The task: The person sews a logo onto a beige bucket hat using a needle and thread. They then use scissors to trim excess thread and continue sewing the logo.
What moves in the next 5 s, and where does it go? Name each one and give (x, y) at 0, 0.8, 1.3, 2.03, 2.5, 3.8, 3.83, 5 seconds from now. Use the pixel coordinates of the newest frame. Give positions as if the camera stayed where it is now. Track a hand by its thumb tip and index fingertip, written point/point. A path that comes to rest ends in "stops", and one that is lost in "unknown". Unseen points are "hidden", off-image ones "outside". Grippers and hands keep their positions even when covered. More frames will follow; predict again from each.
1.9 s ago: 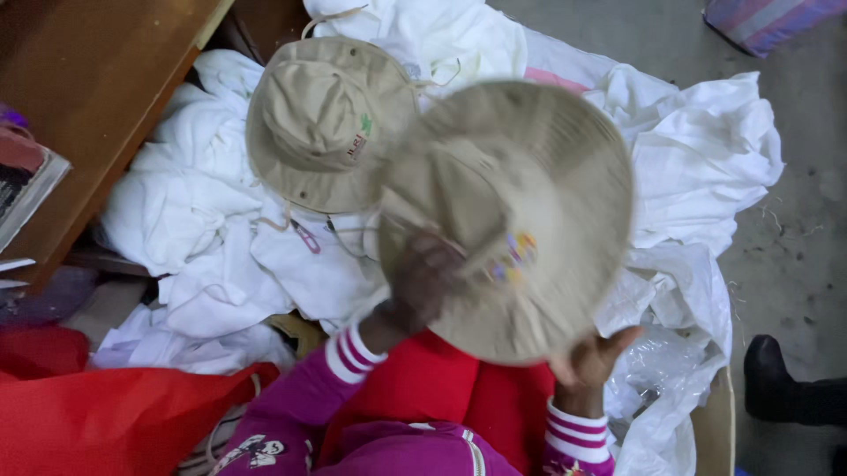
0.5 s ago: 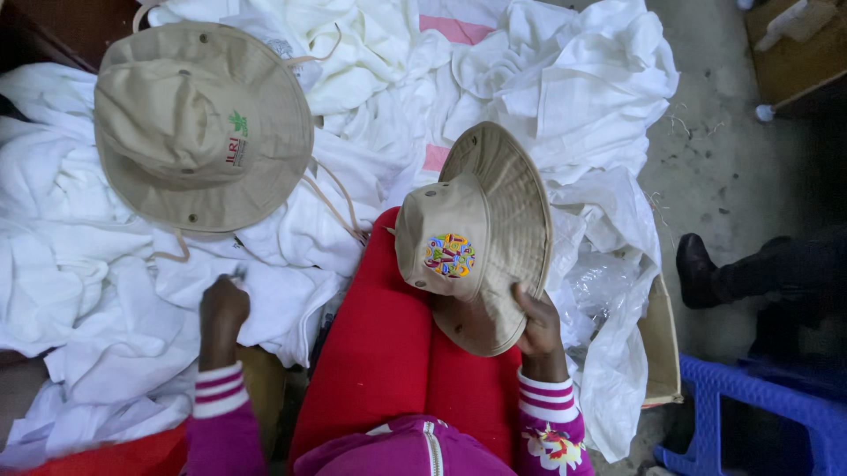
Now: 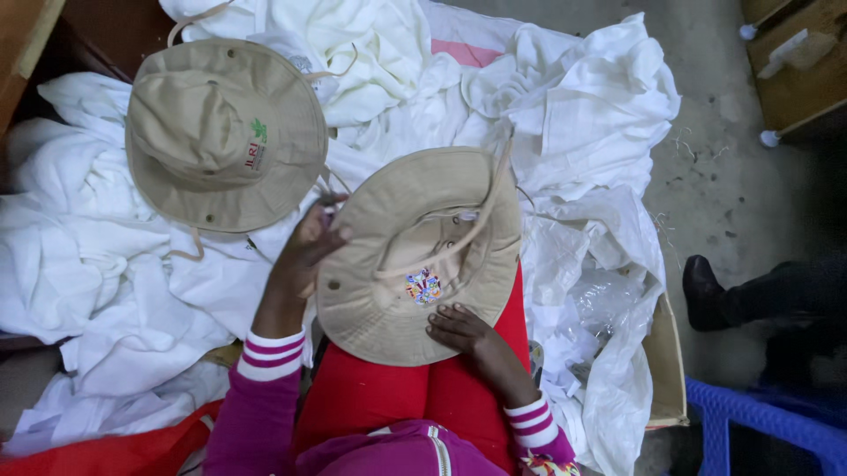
beige bucket hat with embroidered logos: (421, 257) (467, 269) (497, 305) (457, 300) stops
small pink thread snips: (328, 212) (392, 277) (438, 324) (409, 327) (425, 325) (416, 324) stops
left hand: (342, 236)/(340, 207) (456, 370)/(483, 360) (451, 346)/(465, 307) (419, 339)/(433, 317) (424, 342)/(439, 321) (419, 344)/(436, 320) (419, 343)/(437, 321) (416, 338)/(435, 320)
right hand: (458, 352)/(427, 337) (501, 332)/(488, 291) (527, 328)/(502, 301) (491, 346)/(491, 325) (489, 333)/(471, 321) (490, 337)/(479, 301) (490, 337)/(478, 302) (488, 345)/(479, 309)

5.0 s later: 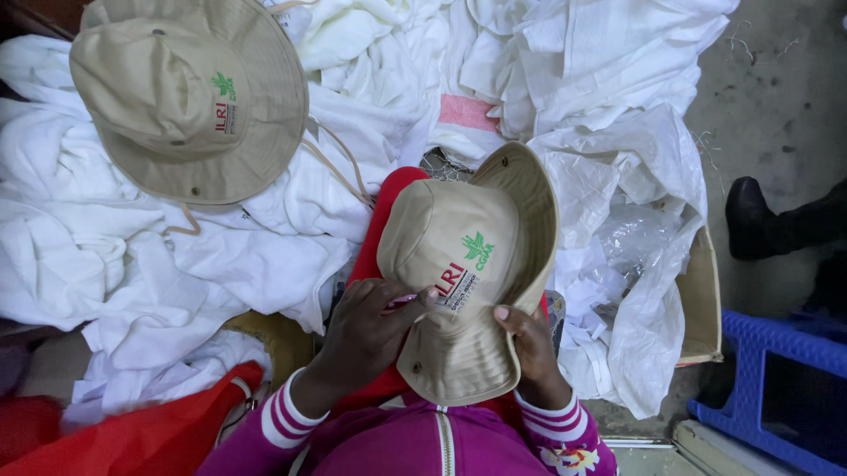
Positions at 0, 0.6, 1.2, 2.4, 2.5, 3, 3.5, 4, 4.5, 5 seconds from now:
right hand: (500, 319)/(490, 276) (493, 310)/(490, 277) (491, 309)/(489, 276) (489, 310)/(487, 273) (489, 311)/(486, 274) (488, 322)/(484, 273) (484, 328)/(474, 281) (474, 325)/(464, 283) stops

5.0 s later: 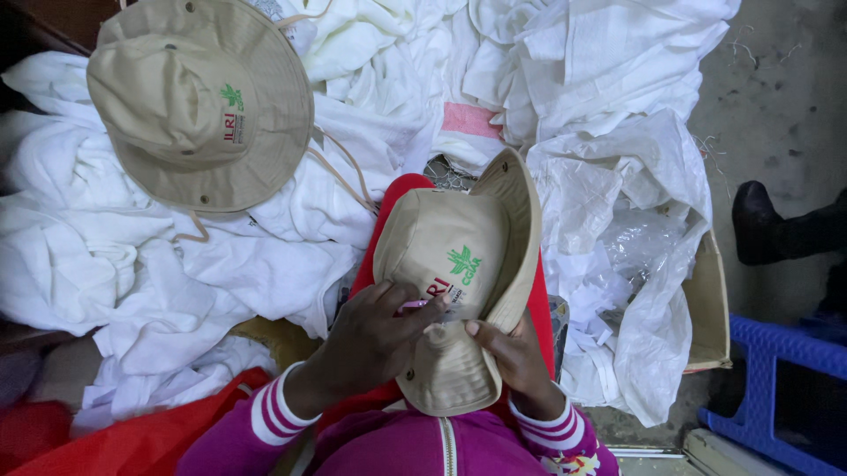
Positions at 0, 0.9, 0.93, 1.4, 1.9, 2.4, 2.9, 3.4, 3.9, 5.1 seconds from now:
small pink thread snips: (421, 305) (416, 301) (416, 301) (418, 302) (415, 302) (415, 306) (416, 310) (415, 313) (436, 312) (398, 304)
left hand: (421, 325)/(445, 310) (413, 328)/(434, 309) (414, 327)/(435, 309) (409, 326)/(433, 312) (406, 329)/(433, 310) (408, 326)/(437, 314) (421, 329)/(447, 314) (416, 332)/(434, 321) (445, 319)/(451, 298) (421, 322)/(397, 330)
right hand: (471, 330)/(467, 288) (472, 327)/(465, 288) (472, 328)/(466, 288) (473, 327)/(468, 285) (471, 329)/(466, 286) (477, 327)/(472, 281) (484, 319)/(474, 287) (482, 324)/(474, 289) (440, 345)/(440, 311) (459, 328)/(456, 295)

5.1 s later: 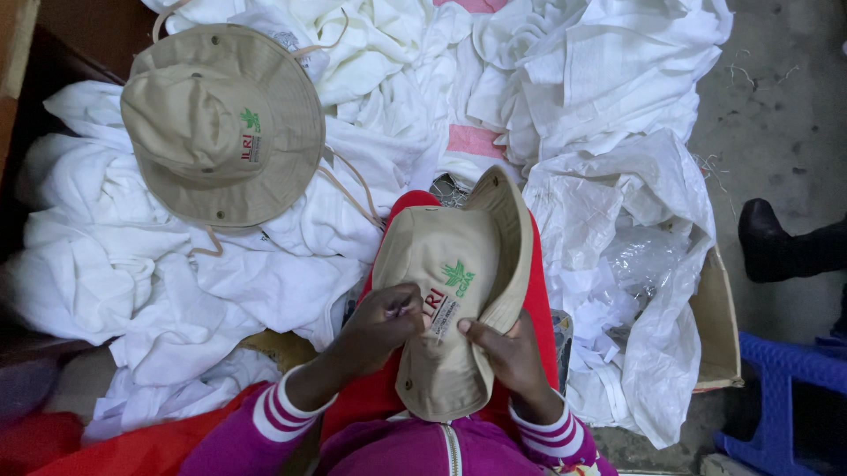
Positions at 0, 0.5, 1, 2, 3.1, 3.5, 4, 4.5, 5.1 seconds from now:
small pink thread snips: (401, 309) (431, 318) (427, 309) (448, 311) (413, 305) (414, 306) (421, 315) (411, 305) (414, 307)
left hand: (423, 328)/(400, 335) (434, 321)/(446, 298) (456, 316)/(459, 323) (442, 333)/(446, 305) (425, 329)/(434, 310) (423, 329)/(433, 306) (430, 330)/(441, 307) (423, 328)/(437, 306) (420, 322)/(435, 308)
right hand: (460, 333)/(457, 303) (442, 353)/(440, 322) (444, 356)/(440, 313) (452, 351)/(449, 330) (493, 324)/(477, 309) (491, 326)/(476, 303) (495, 328)/(485, 323) (498, 339)/(494, 328) (488, 326)/(473, 309)

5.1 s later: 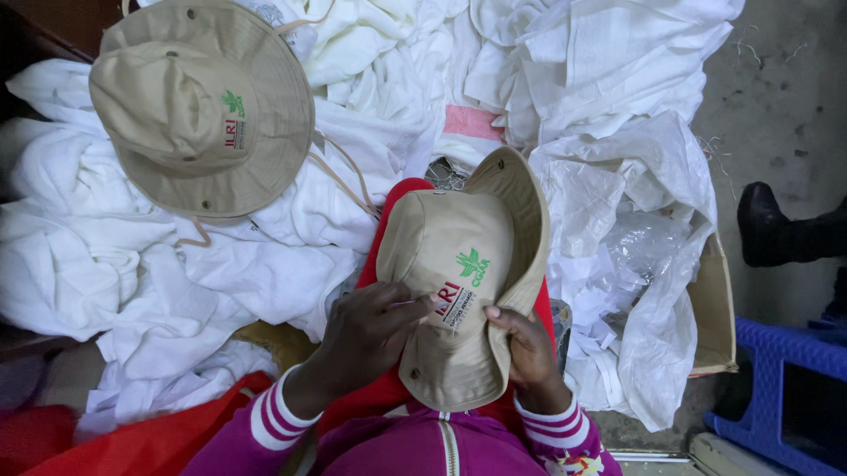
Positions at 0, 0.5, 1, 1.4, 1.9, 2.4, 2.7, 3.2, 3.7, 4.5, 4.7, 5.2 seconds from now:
small pink thread snips: (413, 305) (412, 296) (414, 294) (419, 293) (414, 293) (434, 301) (423, 317) (438, 347) (438, 304) (442, 307) (436, 301) (438, 312)
left hand: (419, 321)/(435, 307) (423, 320)/(437, 296) (422, 323)/(436, 304) (416, 314)/(431, 306) (422, 314)/(441, 299) (432, 321)/(441, 307) (432, 338)/(450, 323) (429, 346)/(461, 318) (448, 327)/(442, 273) (445, 328)/(445, 302) (440, 322)/(435, 292) (434, 334)/(446, 303)
right hand: (489, 321)/(474, 303) (473, 332)/(470, 292) (473, 332)/(468, 298) (470, 335)/(462, 301) (468, 338)/(462, 313) (478, 323)/(478, 292) (493, 316)/(480, 306) (487, 315)/(475, 300) (460, 342)/(447, 324) (451, 346)/(446, 304) (455, 345)/(450, 304) (460, 339)/(463, 289)

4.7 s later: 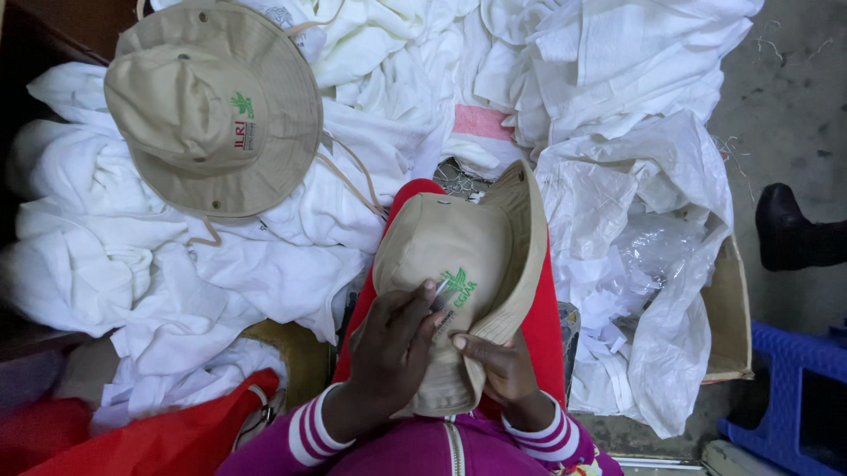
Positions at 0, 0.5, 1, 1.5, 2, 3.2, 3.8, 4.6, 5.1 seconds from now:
small pink thread snips: (434, 303) (436, 314) (432, 313) (428, 310) (433, 312) (438, 317) (425, 315) (431, 316) (429, 400)
left hand: (438, 324)/(432, 295) (432, 336)/(443, 306) (435, 335)/(447, 309) (429, 327)/(441, 307) (431, 332)/(443, 309) (443, 337)/(446, 305) (442, 329)/(448, 304) (437, 324)/(439, 302) (447, 408)/(465, 395)
right hand: (453, 348)/(449, 306) (458, 342)/(462, 291) (458, 344)/(460, 297) (457, 343)/(461, 294) (451, 350)/(451, 308) (455, 355)/(451, 313) (452, 355)/(450, 310) (451, 356)/(446, 306) (489, 324)/(474, 297)

